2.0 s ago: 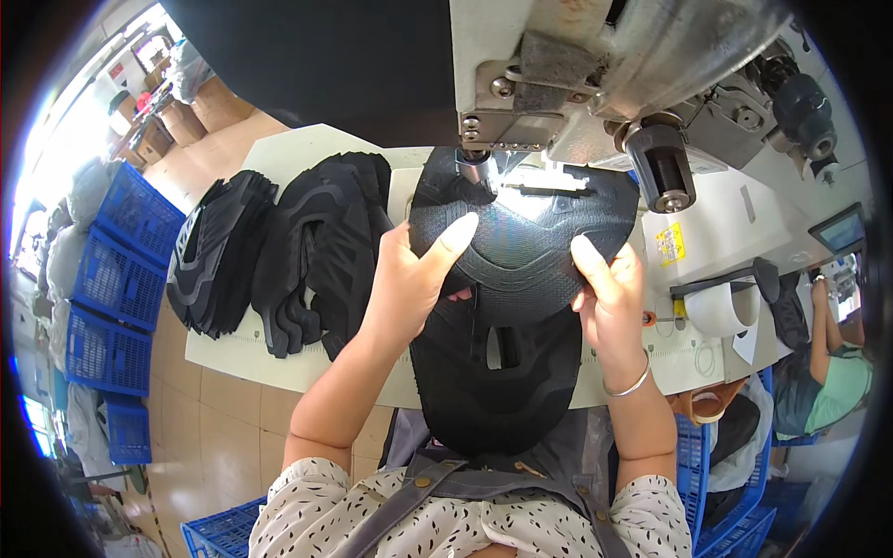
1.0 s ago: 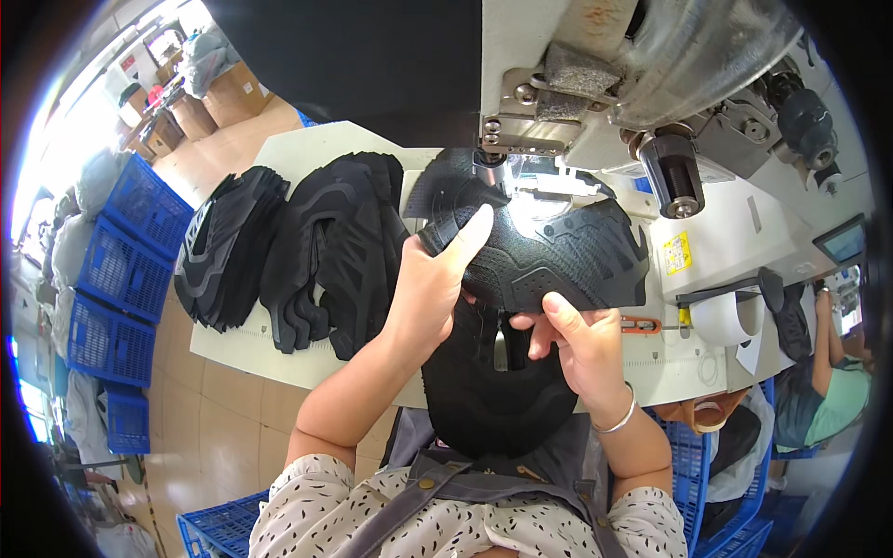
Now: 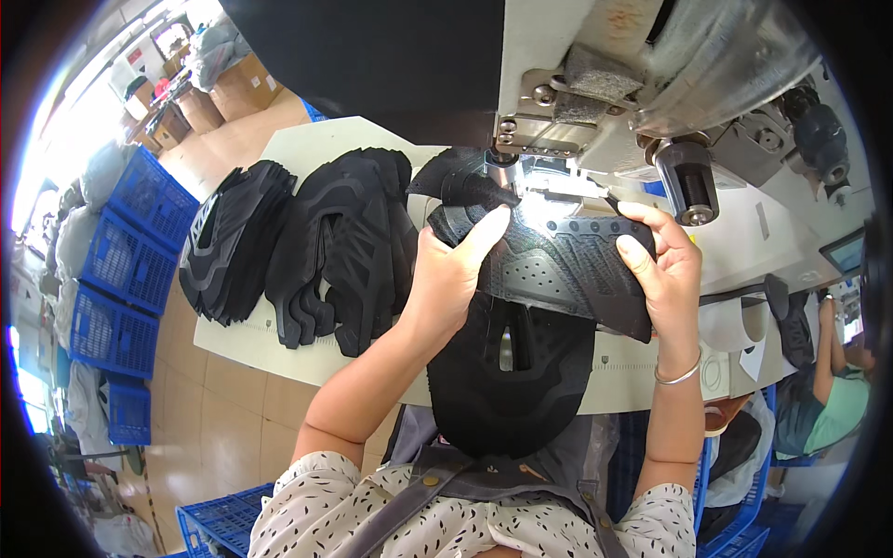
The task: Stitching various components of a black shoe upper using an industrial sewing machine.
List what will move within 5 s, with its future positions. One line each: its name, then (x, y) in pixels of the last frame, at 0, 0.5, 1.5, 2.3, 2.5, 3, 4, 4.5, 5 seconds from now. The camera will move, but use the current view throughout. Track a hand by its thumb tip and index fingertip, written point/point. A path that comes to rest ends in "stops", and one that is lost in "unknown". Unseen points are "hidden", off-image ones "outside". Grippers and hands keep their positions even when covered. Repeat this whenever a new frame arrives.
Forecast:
black shoe upper: (544, 258) (552, 253) (541, 250) (516, 254) (526, 260) (531, 246) (345, 232) (325, 226) (334, 229)
left hand: (502, 213)/(509, 208) (503, 206)/(508, 202) (471, 201)/(488, 216) (475, 295)/(490, 289) (457, 304)/(468, 302) (458, 256)/(460, 255) (319, 208)/(324, 206) (282, 277)/(261, 260) (356, 259)/(382, 223)
right hand: (621, 242)/(622, 215) (621, 239)/(621, 209) (615, 238)/(617, 213) (596, 297)/(600, 252) (607, 327)/(614, 278) (626, 283)/(628, 256) (598, 189)/(591, 177) (587, 314)/(595, 281) (581, 329)/(598, 291)

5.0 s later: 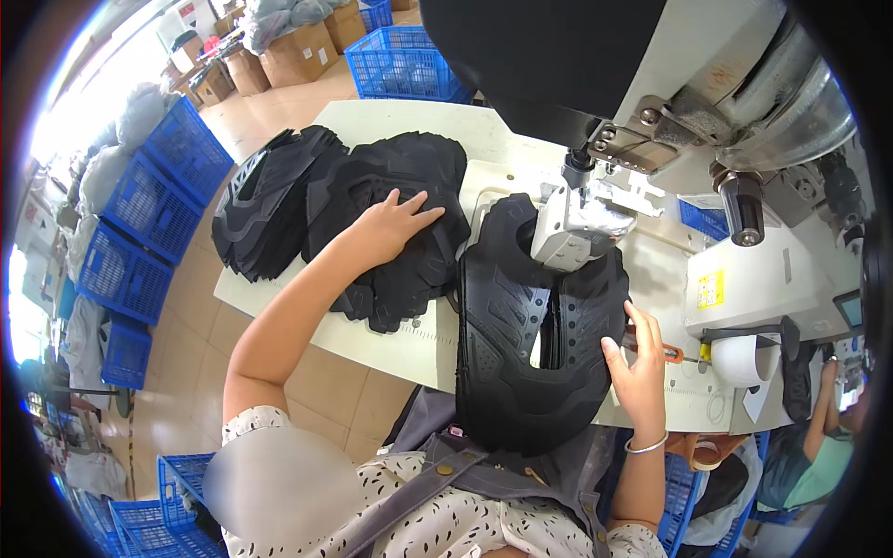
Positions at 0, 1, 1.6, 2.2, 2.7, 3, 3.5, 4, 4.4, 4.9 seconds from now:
black shoe upper: (388, 202) (399, 211) (414, 200) (424, 192) stops
black shoe upper: (540, 332) (540, 332) (540, 332) (543, 324) (571, 353) (576, 313) (577, 295) (584, 278) (586, 268) (600, 248)
stack of black shoe uppers: (393, 258) (391, 235) (403, 211) (420, 204) stops
left hand: (400, 237)/(432, 207) (383, 190)/(420, 139) (401, 169)/(431, 126) (439, 263)/(445, 250) (526, 306)/(555, 300) (547, 246)/(567, 234) (544, 230)/(563, 215) (552, 285)/(553, 305) (557, 248)/(552, 277) (556, 189)/(565, 186)
right hand: (610, 340)/(631, 307) (610, 343)/(626, 310) (612, 338)/(633, 306) (620, 333)/(654, 293) (646, 333)/(643, 301) (663, 303)/(655, 267) (648, 312)/(661, 271) (650, 326)/(659, 291) (652, 297)/(659, 263) (650, 255)/(649, 235)

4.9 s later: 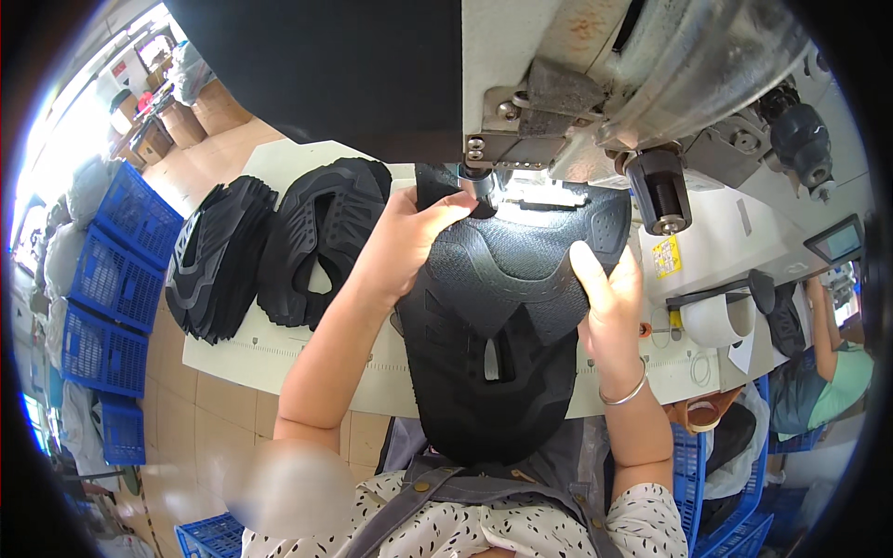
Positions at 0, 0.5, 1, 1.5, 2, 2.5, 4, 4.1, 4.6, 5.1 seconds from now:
black shoe upper: (527, 248) (520, 249) (514, 254) (506, 273) (526, 271) (527, 268) (493, 282) (494, 277) (501, 263) (506, 254)
left hand: (465, 200)/(476, 194) (471, 242)/(479, 249) (490, 271)/(500, 278) (472, 235)/(484, 234) (477, 226)/(484, 216) (476, 221)/(481, 212) (521, 338)/(527, 336) (499, 333)/(510, 338) (443, 328)/(460, 318) (437, 296)/(446, 327)
right hand: (581, 244)/(578, 222) (558, 275)/(547, 280) (517, 309)/(503, 308) (608, 302)/(617, 274) (613, 249)/(615, 214) (613, 247)/(613, 211) (590, 311)/(601, 265) (619, 277)/(638, 238) (628, 286)/(613, 267) (613, 275)/(606, 252)

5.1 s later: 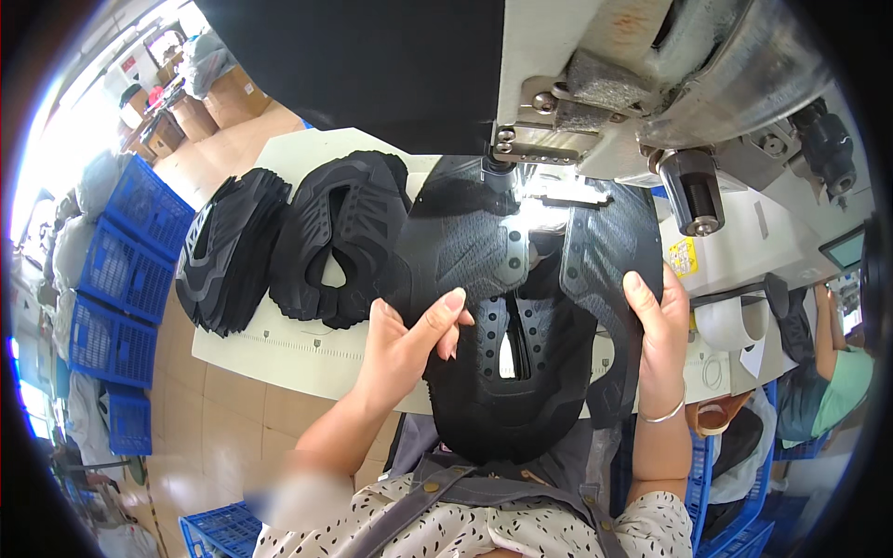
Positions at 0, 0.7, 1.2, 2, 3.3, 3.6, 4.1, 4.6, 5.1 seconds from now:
black shoe upper: (530, 251) (524, 214) (397, 190) (354, 236) (343, 233) stops
black shoe upper: (511, 356) (511, 356) (511, 356) (511, 356) (521, 362) (520, 351) (532, 320) (536, 305) (532, 289)
left hand: (456, 292)/(463, 323) (437, 219)/(456, 238) (397, 142)/(398, 126) (336, 237)/(311, 204) (450, 358)/(459, 345) (473, 327)/(501, 292) (487, 309)/(512, 271) (497, 285)/(526, 257) (498, 312)/(509, 328)
right hand: (633, 275)/(626, 250) (625, 224)/(614, 207) (605, 174)/(593, 174) (586, 290)/(591, 271) (597, 323)/(575, 307) (607, 307)/(587, 284) (613, 295)/(595, 268) (620, 304)/(610, 266) (606, 329)/(598, 303)

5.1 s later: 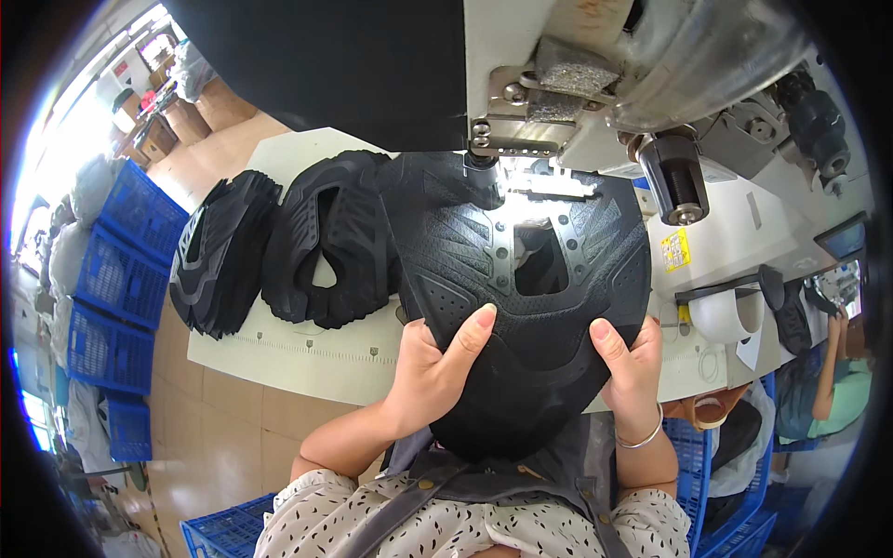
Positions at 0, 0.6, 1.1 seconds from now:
black shoe upper: (519, 286) (533, 251) (529, 245)
left hand: (485, 309)/(497, 326) (484, 223)/(493, 247) (466, 223)/(480, 228)
right hand: (596, 325)/(588, 299) (594, 245)/(585, 231) (562, 275)/(549, 285)

